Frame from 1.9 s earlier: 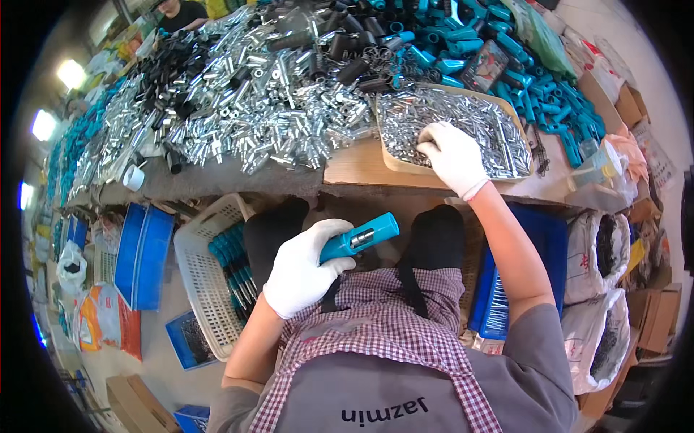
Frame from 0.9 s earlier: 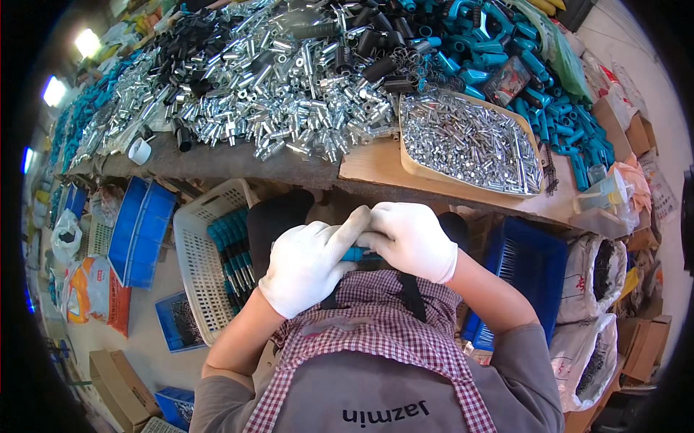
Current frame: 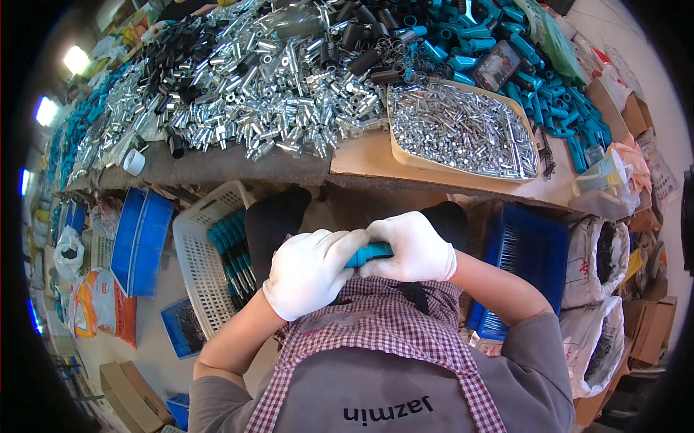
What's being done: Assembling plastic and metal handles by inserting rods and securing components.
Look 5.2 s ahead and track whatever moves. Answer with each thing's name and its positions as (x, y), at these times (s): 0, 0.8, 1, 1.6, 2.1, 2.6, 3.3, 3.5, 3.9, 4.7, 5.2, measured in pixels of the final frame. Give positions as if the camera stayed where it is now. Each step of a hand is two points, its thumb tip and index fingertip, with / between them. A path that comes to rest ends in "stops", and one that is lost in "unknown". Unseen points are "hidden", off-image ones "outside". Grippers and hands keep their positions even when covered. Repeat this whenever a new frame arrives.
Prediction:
teal plastic barrel with metal tube: (367, 253) (350, 229) (344, 217) (339, 220) (287, 205) (286, 206) (292, 214) (312, 219) (351, 241) (368, 252) (345, 249)
black plastic sleeve: hidden hidden hidden hidden hidden hidden (338, 65) (328, 152) (366, 204) (390, 242) (370, 233)
left hand: (351, 270)/(366, 234) (344, 259)/(338, 225) (338, 234)/(341, 210) (331, 245)/(330, 216) (273, 221)/(292, 197) (273, 221)/(288, 197) (280, 228)/(295, 203) (296, 238)/(310, 208) (343, 233)/(358, 218) (392, 266)/(389, 225) (376, 259)/(368, 218)
right hand: (365, 273)/(369, 244) (454, 134)/(451, 129) (401, 191)/(397, 186) (339, 226)/(348, 210) (317, 62)/(331, 57) (320, 43)/(332, 43) (328, 53)/(329, 52) (339, 151)/(327, 117) (376, 212)/(371, 167) (540, 166)/(546, 169) (539, 164)/(547, 167)

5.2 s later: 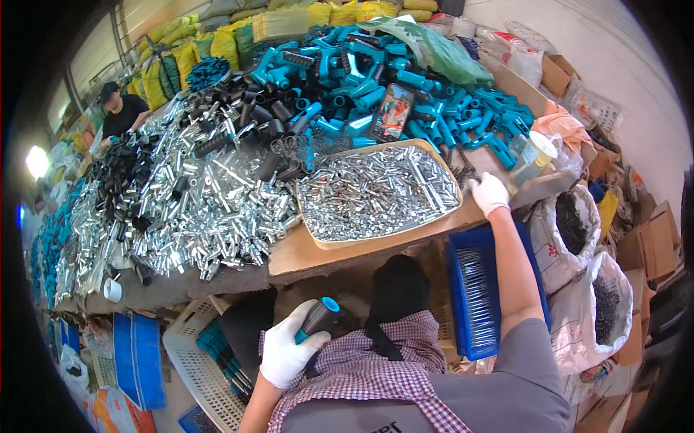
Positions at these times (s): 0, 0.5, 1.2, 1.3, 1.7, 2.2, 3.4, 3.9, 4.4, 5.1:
teal plastic barrel with metal tube: (303, 336) (296, 336) (296, 333) (296, 332) (302, 331) (291, 333) (260, 321) (226, 342) (251, 365) (272, 369)
black plastic sleeve: (319, 317) (313, 317) (312, 314) (312, 313) (319, 312) (307, 313) (270, 301) (235, 318) (272, 350) (298, 362)
thin dark coil spring: (466, 166) (486, 173) (474, 173) (471, 170) (462, 167) (416, 191) (283, 274) (244, 289) hidden hidden
teal pistol grip handle: hidden hidden hidden hidden hidden hidden (211, 147) (281, 258) (325, 329) (338, 347)
right hand: (470, 183)/(480, 182) (488, 188)/(493, 184) (487, 186)/(490, 182) (486, 185)/(489, 178) (470, 180)/(471, 169) (408, 204)/(405, 197) (216, 143)/(213, 138) (268, 245)/(264, 229) (331, 337)/(303, 318) (340, 353)/(309, 350)

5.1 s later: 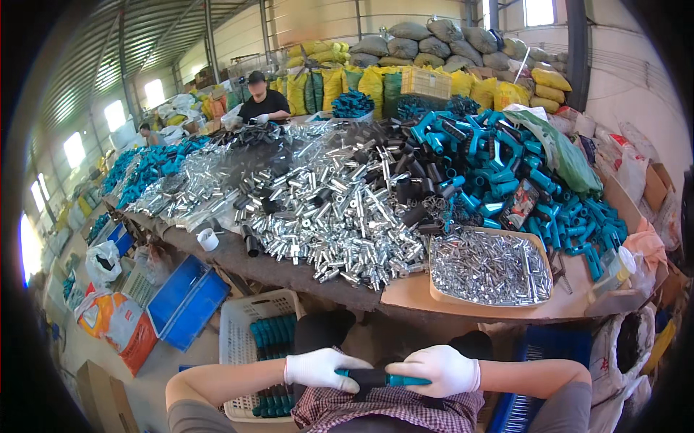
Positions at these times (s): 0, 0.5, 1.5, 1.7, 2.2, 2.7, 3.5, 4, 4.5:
teal plastic barrel with metal tube: (342, 373) (361, 285) (330, 302) (311, 307) (285, 297) (299, 309) (319, 324) (399, 344) (397, 349)
black plastic sleeve: (369, 378) (385, 312) (350, 317) (341, 324) (317, 307) (329, 324) (346, 343) (401, 368) hidden
teal pistol grip handle: (410, 379) (413, 360) (394, 345) (375, 349) (376, 335) (379, 340) (376, 362) (403, 384) (445, 368)
silver metal nozzle: hidden hidden hidden hidden hidden hidden hidden (332, 273) (350, 317)
left hand: (359, 390)/(370, 370) (354, 231)/(356, 201) (326, 265)/(339, 253) (303, 271)/(315, 259) (270, 266)/(275, 260) (283, 272)/(285, 272) (309, 301)/(319, 287) (336, 279)/(332, 271) (351, 313)/(351, 309)
right hand: (410, 384)/(389, 370) (422, 341)/(397, 335) (427, 328)/(386, 338) (402, 349)/(388, 339) (394, 375)/(371, 366) (421, 345)/(401, 319) (376, 376)/(353, 354) (389, 353)/(386, 339) (385, 354)/(382, 336)

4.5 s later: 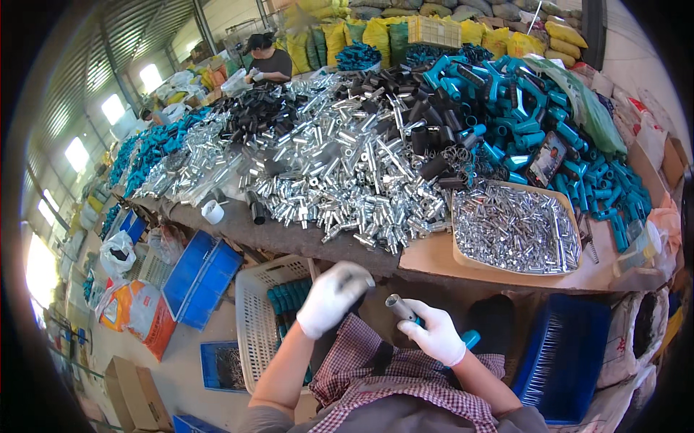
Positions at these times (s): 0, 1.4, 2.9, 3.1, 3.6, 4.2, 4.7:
teal plastic barrel with metal tube: (415, 320) (431, 366) (416, 346) (426, 368) (420, 344) (423, 349) (454, 309)
teal pistol grip handle: (466, 342) hidden (492, 335) (492, 335) (492, 335) (484, 337) (381, 351)
silver metal nozzle: (363, 286) (379, 364) (370, 337) (396, 362) (373, 334) (388, 343) (498, 280)
left hand: (364, 281)/(364, 277) (373, 376)/(391, 372) (377, 348)/(379, 330) (378, 370)/(393, 356) (384, 351)/(387, 330) (383, 357)/(389, 342) (379, 372)/(388, 326)
right hand: (402, 326)/(399, 305) (413, 368)/(400, 371) (398, 357)/(401, 339) (408, 368)/(401, 365) (403, 355)/(406, 339) (406, 360)/(403, 348) (489, 280)/(473, 283)

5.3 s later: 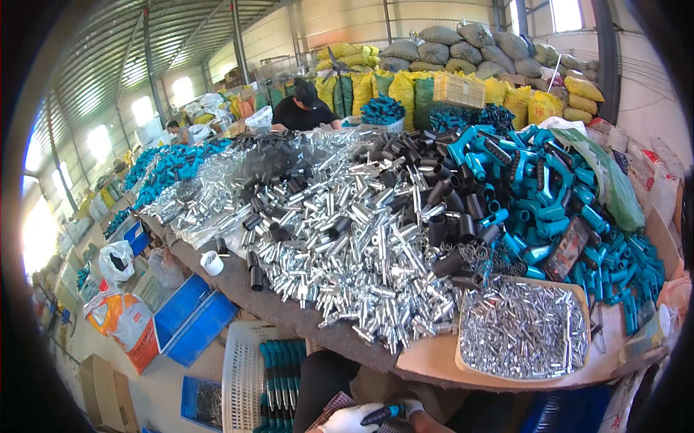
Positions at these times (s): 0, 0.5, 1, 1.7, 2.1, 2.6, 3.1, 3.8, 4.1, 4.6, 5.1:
teal plastic barrel with metal tube: (395, 410) (404, 408) (414, 406) (389, 403) (365, 398) (247, 390) (261, 385) (258, 382) stops
black plastic sleeve: (377, 416) hidden hidden hidden hidden hidden (263, 398) (253, 384) (248, 374) stops
teal pistol grip handle: hidden hidden hidden hidden (345, 402) (226, 385) (244, 369) (259, 355) stops
hollow steel tube: hidden hidden hidden hidden hidden hidden hidden hidden hidden (294, 235) (382, 358)
left hand: (378, 427)/(381, 406) (389, 428)/(388, 409) (413, 418)/(406, 401) (407, 416)/(406, 407) (351, 418)/(352, 394) (233, 401)/(232, 388) (255, 362)/(253, 362) (280, 366)/(283, 362) (263, 319)/(268, 303) (293, 242)/(294, 238) (342, 286)/(346, 274)
right hand: (398, 398)/(397, 397) (396, 416)/(394, 412) (411, 386)/(406, 387) (408, 387)/(408, 385) (446, 384)/(438, 382) (427, 401)/(421, 400) (437, 425)/(439, 422) (423, 415)/(420, 414) (413, 400)/(405, 398) (413, 403)/(400, 399) (395, 358)/(368, 356)

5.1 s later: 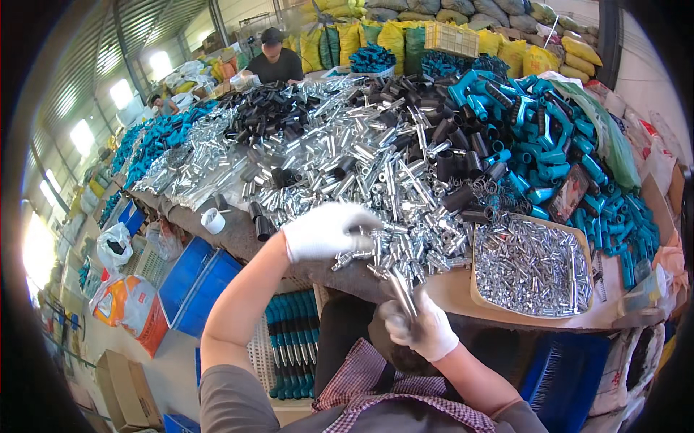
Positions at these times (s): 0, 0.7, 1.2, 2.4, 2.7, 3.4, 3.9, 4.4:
hollow steel tube: (402, 296) (416, 299) (415, 285) (412, 287) (414, 290) (389, 369) (455, 281) (444, 295)
steel piston rod: hidden hidden hidden (365, 152) (382, 133) (365, 355) (459, 264) (447, 288)
left hand: (358, 223)/(361, 212) (324, 156)/(310, 155) (395, 152)/(389, 141) (350, 166)/(359, 162) (386, 112)/(384, 110) (371, 359)/(378, 350) (299, 375)/(297, 373) (303, 368)/(307, 367)
right hand: (416, 294)/(388, 294) (403, 311)/(412, 286) (405, 293)/(413, 274) (401, 298)/(411, 276) (405, 297)/(413, 277) (379, 370)/(382, 357) (453, 280)/(449, 268) (431, 294)/(431, 285)

